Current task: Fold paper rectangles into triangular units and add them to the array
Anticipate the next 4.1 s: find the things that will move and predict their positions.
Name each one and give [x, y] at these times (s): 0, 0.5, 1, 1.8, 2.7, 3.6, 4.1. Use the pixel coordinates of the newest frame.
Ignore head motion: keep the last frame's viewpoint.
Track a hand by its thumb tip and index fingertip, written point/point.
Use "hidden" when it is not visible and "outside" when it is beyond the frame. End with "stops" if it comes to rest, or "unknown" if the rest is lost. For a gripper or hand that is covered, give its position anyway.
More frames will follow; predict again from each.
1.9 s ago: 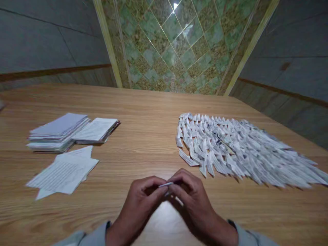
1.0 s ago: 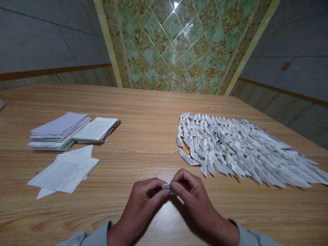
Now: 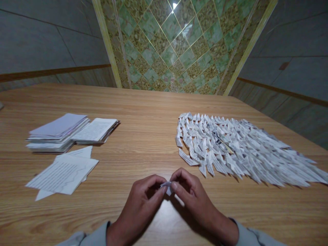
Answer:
right hand: [170, 182]/[171, 189] [172, 179]/[174, 187] [173, 179]/[176, 188] [170, 183]/[172, 190] [169, 186]/[173, 196] [170, 183]/[172, 188] [169, 185]/[172, 192]

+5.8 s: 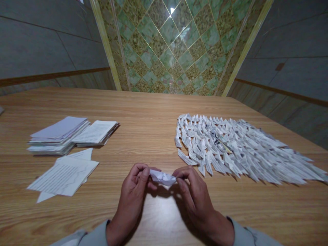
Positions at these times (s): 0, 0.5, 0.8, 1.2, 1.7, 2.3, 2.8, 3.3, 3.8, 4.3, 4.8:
small folded lavender paper boat: [163, 178] [164, 179] [166, 177] [166, 180] [164, 180] [167, 178] [181, 155] [182, 154] [181, 153] [179, 150] [181, 146]
left hand: [151, 167]/[153, 173] [152, 170]/[152, 176] [160, 178]/[154, 174] [160, 181]/[155, 176] [160, 175]/[155, 169] [160, 173]/[156, 163] [159, 174]/[158, 166] [159, 174]/[159, 169] stops
right hand: [181, 179]/[176, 183] [169, 185]/[170, 190] [173, 183]/[172, 187] [174, 183]/[174, 186] [176, 181]/[172, 184] [179, 177]/[177, 182] [186, 160]/[183, 162] [186, 157]/[183, 155] [185, 155]/[183, 153] [176, 159]/[176, 159] [177, 154]/[177, 155]

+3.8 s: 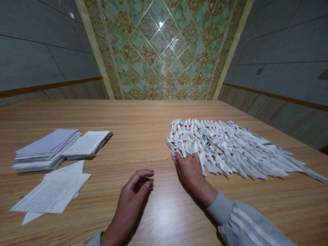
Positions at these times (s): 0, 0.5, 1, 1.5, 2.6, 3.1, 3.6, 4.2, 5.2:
blank lavender paper rectangle: [47, 141] [47, 141] [47, 141] [47, 141] [47, 141] hidden hidden [96, 146] [168, 185]
left hand: [152, 181]/[152, 176] [152, 181]/[153, 177] [152, 182]/[153, 177] [153, 182]/[155, 178] [59, 149]/[56, 145] unknown
right hand: [179, 159]/[176, 157] [170, 164]/[170, 164] [171, 158]/[171, 159] [166, 177]/[168, 182] [169, 193]/[161, 193] [169, 193]/[160, 193] [169, 193]/[161, 193] [167, 185]/[161, 179] [171, 190]/[165, 184]

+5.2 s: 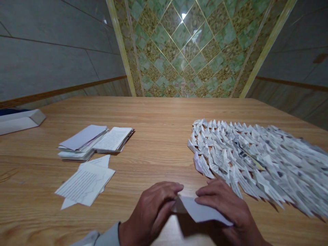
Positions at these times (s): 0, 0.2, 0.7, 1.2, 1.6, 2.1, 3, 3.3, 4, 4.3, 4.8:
blank lavender paper rectangle: [201, 210] [193, 218] [189, 214] [187, 220] [193, 225] [195, 222] [188, 208] [186, 201] stops
left hand: [173, 202]/[180, 198] [178, 207]/[185, 202] [175, 210]/[182, 206] [167, 204]/[179, 185] [176, 221]/[192, 213] [180, 221]/[196, 218] [182, 217]/[186, 213] [177, 205]/[180, 184] [177, 209]/[181, 203] [178, 210]/[181, 205] [178, 207]/[184, 199]
right hand: [202, 214]/[194, 204] [200, 211]/[191, 205] [201, 216]/[197, 217] [199, 200]/[190, 188] [198, 201]/[189, 189] [200, 194]/[192, 184] [203, 201]/[196, 217] [194, 205]/[198, 210] [197, 200]/[191, 199] [199, 205]/[191, 201] [198, 202]/[190, 197]

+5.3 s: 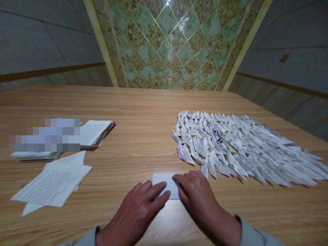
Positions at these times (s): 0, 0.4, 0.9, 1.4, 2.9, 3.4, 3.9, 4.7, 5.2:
blank lavender paper rectangle: [169, 186] [168, 183] [167, 185] [165, 187] [167, 194] [168, 197] [164, 191] [166, 188] [164, 190]
left hand: [162, 200]/[169, 195] [161, 200]/[168, 194] [158, 192]/[159, 191] [164, 199]/[165, 199] [155, 190]/[161, 193] [162, 207]/[162, 209] [159, 198]/[161, 182] [161, 201]/[168, 196] [155, 207]/[171, 196]
right hand: [181, 186]/[174, 182] [169, 203]/[173, 205] [173, 202]/[178, 203] [165, 196]/[170, 205] [174, 191]/[173, 195] [171, 206]/[174, 206] [174, 188]/[170, 184] [173, 184]/[169, 182] [172, 183]/[170, 183]

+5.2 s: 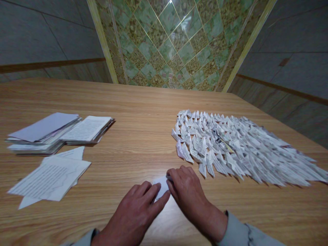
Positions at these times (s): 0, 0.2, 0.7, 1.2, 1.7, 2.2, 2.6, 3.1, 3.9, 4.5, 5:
blank lavender paper rectangle: [162, 187] [163, 187] [164, 184] [165, 186] [164, 186] [164, 200] [163, 200] [166, 199] stops
left hand: [154, 204]/[170, 193] [152, 205]/[168, 194] [148, 206]/[166, 196] [141, 207]/[157, 198] [158, 192]/[155, 186] [160, 197]/[157, 192] [154, 205]/[154, 202] [150, 201]/[161, 197] [155, 204]/[165, 201] [155, 206]/[168, 202] [161, 213]/[173, 206]
right hand: [171, 180]/[169, 181] [173, 177]/[171, 180] [172, 200]/[175, 201] [172, 200]/[178, 200] [175, 194]/[176, 198] [162, 189]/[163, 190] [161, 199]/[161, 193] [165, 191]/[165, 195] [168, 189]/[168, 191] [168, 190]/[168, 187] [169, 191]/[167, 184]

